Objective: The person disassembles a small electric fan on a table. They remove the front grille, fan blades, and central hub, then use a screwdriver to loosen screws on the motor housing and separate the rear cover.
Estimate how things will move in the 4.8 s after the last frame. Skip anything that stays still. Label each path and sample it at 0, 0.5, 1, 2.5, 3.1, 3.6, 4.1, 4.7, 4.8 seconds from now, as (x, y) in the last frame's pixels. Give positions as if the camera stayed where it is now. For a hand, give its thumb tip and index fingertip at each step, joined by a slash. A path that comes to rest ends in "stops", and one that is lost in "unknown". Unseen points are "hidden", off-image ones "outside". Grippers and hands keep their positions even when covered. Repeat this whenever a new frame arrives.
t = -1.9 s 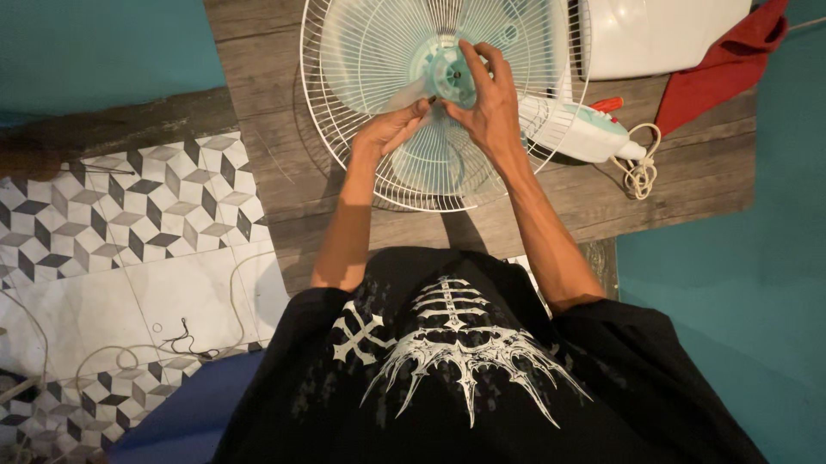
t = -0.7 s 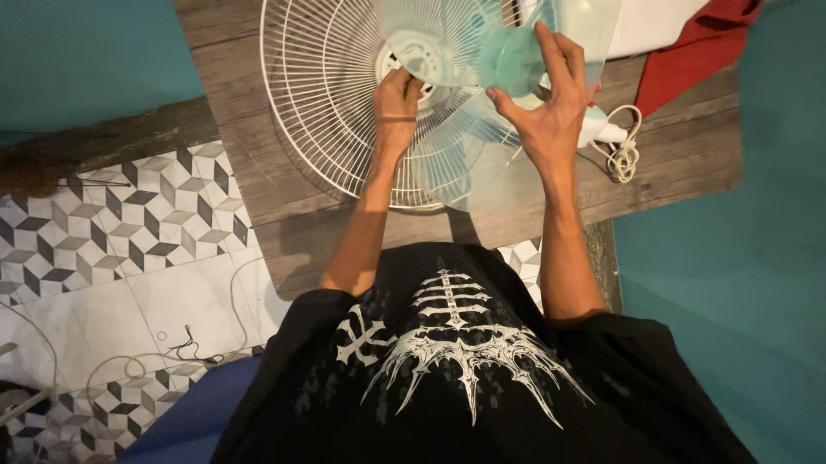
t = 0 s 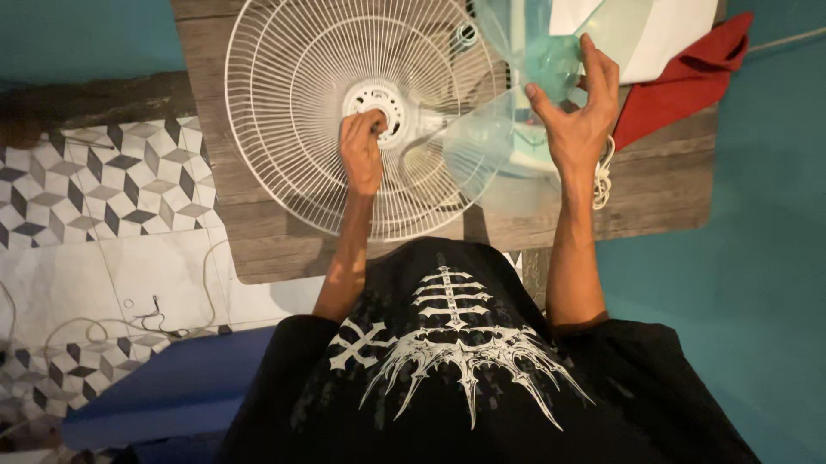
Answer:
translucent teal fan blade: (552, 64) outside outside (407, 59) stops
white wire fan grille: (372, 113) (368, 141) (386, 142) (400, 141) (421, 143) (435, 148) (454, 142) stops
white plastic lock nut ring: (376, 119) (376, 119) (376, 119) (376, 119) (376, 119) (376, 119) (467, 153) stops
white fan body with motor and control column: (462, 131) (464, 129) (468, 115) (468, 124) (500, 151) (533, 172) (574, 174) stops
left hand: (373, 130)/(380, 118) (378, 196)/(382, 165) (395, 182)/(402, 168) (412, 171)/(422, 165) (423, 143)/(434, 134) (435, 150)/(440, 141) (424, 152)/(437, 123) (418, 149)/(439, 117) (416, 149)/(437, 117)
right hand: (529, 86)/(585, 34) outside outside outside (509, 145)/(515, 119) (459, 170)/(472, 123) (452, 168)/(446, 120) (451, 174)/(445, 126) (449, 174)/(445, 128)

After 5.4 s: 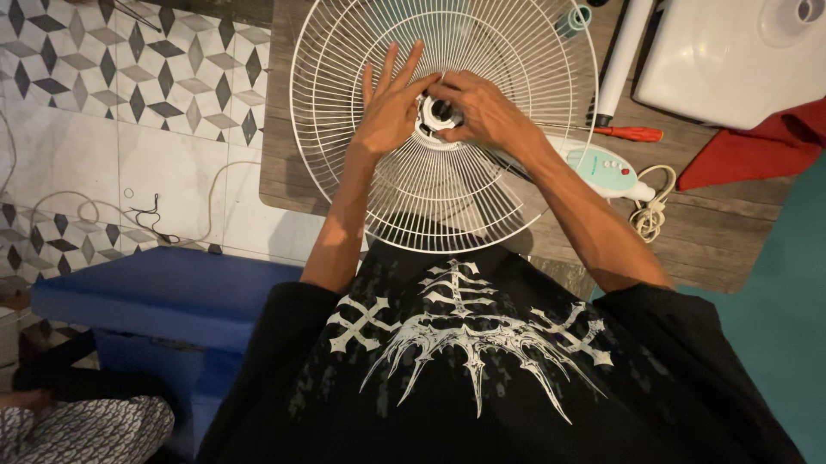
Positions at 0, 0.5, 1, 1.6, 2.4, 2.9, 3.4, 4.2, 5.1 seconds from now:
right hand: (442, 136)/(429, 90) (425, 135)/(444, 89) (446, 138)/(427, 87) (442, 135)/(430, 82) (431, 134)/(429, 76) (440, 140)/(429, 78) (432, 144)/(435, 72) stops

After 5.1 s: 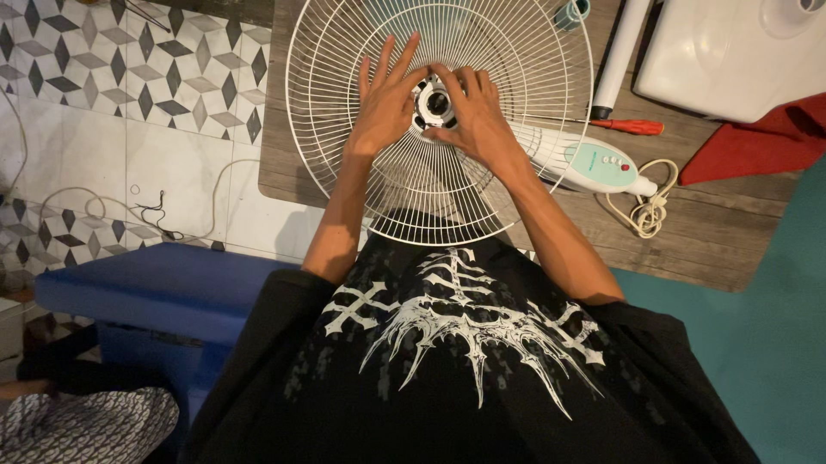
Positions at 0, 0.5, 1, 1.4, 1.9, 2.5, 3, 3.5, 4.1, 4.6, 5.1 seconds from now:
white plastic lock nut ring: (436, 102) (438, 102) (437, 101) (438, 101) (438, 101) (438, 100) (438, 100) (437, 101) (440, 95) (532, 45) (671, 47)
left hand: (405, 97)/(431, 71) (409, 98)/(431, 75) (407, 98)/(431, 73) (408, 97)/(431, 71) (405, 97)/(432, 70) (406, 96)/(432, 70) (405, 99)/(426, 82) (406, 99)/(431, 74) (401, 99)/(431, 72) (415, 105)/(441, 81) (442, 137)/(443, 102)
right hand: (429, 139)/(436, 68) (435, 132)/(431, 63) (437, 132)/(427, 65) (430, 130)/(437, 58) (422, 135)/(437, 61) (428, 141)/(432, 62) (444, 131)/(426, 60) (435, 134)/(432, 59) (441, 127)/(440, 44) (538, 62)/(551, 21) (669, 58)/(677, 38)

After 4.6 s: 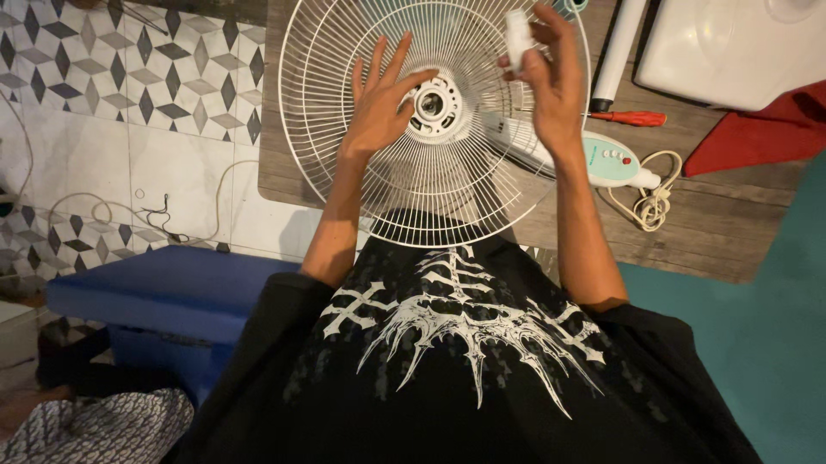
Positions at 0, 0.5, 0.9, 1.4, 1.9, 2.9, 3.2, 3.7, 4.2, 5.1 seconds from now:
white wire fan grille: (432, 104) (435, 109) (443, 102) (444, 105) (442, 105) (444, 95) (446, 83) (444, 74) (439, 71) (293, 20)
white plastic lock nut ring: (519, 39) (668, 29) (590, 63) (589, 53) (574, 46) stops
white fan body with motor and control column: (527, 140) (527, 140) (527, 140) (527, 140) (527, 140) (527, 140) (527, 140) (527, 140) (538, 115) (537, 109)
left hand: (409, 105)/(434, 79) (437, 135)/(438, 100) (440, 136)/(440, 97) (431, 138)/(439, 100) (434, 138)/(440, 100) (266, 89)/(262, 74) (305, 108)/(294, 88) (314, 110)/(292, 76) (307, 106)/(287, 71) (245, 152)/(208, 136)
right hand: (528, 54)/(540, 12) (665, 41)/(674, 20) (568, 71)/(602, 52) (563, 71)/(595, 44) (584, 50)/(608, 37) (587, 63)/(592, 36) (585, 57)/(592, 27) (537, 128)/(554, 99) (505, 145)/(518, 113) (505, 129)/(519, 88)

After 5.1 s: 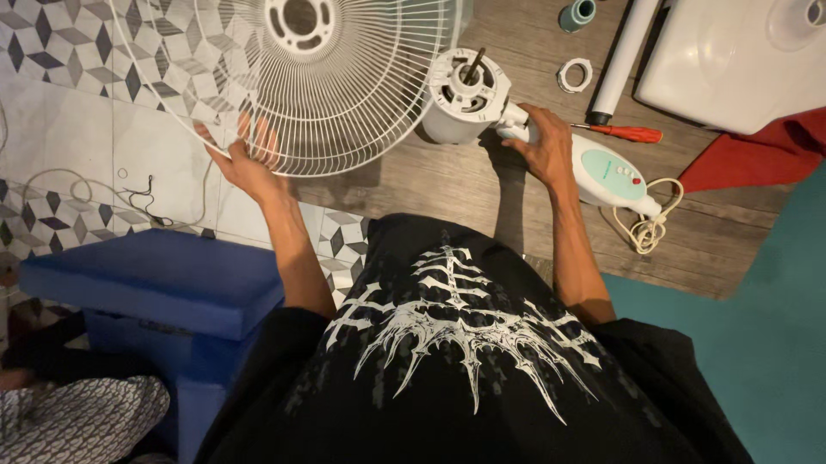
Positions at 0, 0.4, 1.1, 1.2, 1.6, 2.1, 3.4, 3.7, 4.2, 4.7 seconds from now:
white wire fan grille: (299, 18) (309, 74) (327, 88) (327, 90) (334, 69) stops
white fan body with motor and control column: (536, 134) (544, 132) (540, 132) (540, 131) (548, 132) (556, 140) (558, 146) (558, 151) (548, 155) (547, 150)
left hand: (237, 144)/(198, 123) (264, 175)/(234, 165) (285, 177)/(264, 172) (284, 178)/(269, 173) (282, 153)/(251, 157) (501, 122)/(476, 44) (482, 181)/(474, 115) (481, 184)/(475, 120) (488, 160)/(472, 103) (490, 159)/(477, 101)
right hand: (502, 145)/(520, 106) (517, 142)/(537, 106) (514, 143)/(536, 108) (514, 143)/(535, 107) (515, 140)/(535, 105) (517, 148)/(534, 115) (533, 152)/(539, 116) (504, 134)/(513, 116) (497, 143)/(511, 130) (495, 142)/(511, 127)

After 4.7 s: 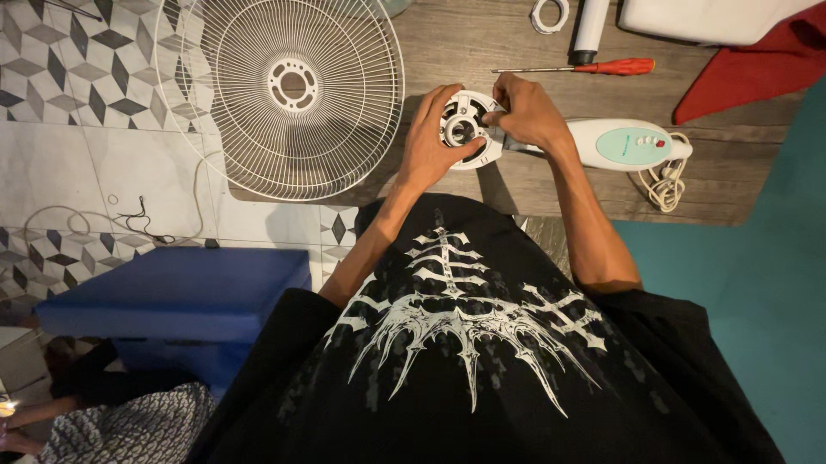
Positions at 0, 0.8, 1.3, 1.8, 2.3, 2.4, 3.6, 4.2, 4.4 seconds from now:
white fan body with motor and control column: (537, 138) (535, 143) (534, 144) (533, 146) (529, 144) (528, 144) (524, 155) stops
left hand: (482, 144)/(458, 85) (478, 152)/(455, 95) (477, 151)/(456, 97) (476, 151)/(452, 87) (478, 149)/(451, 90) (477, 149)/(450, 90) (463, 164)/(445, 103) (465, 170)/(450, 107) (469, 171)/(455, 108)
right hand: (486, 122)/(501, 102) (464, 119)/(471, 94) (467, 120)/(473, 95) (482, 120)/(502, 102) (490, 113)/(510, 96) (496, 118)/(516, 110) (471, 165)/(487, 174) (529, 98)/(537, 81) (523, 97)/(533, 75)

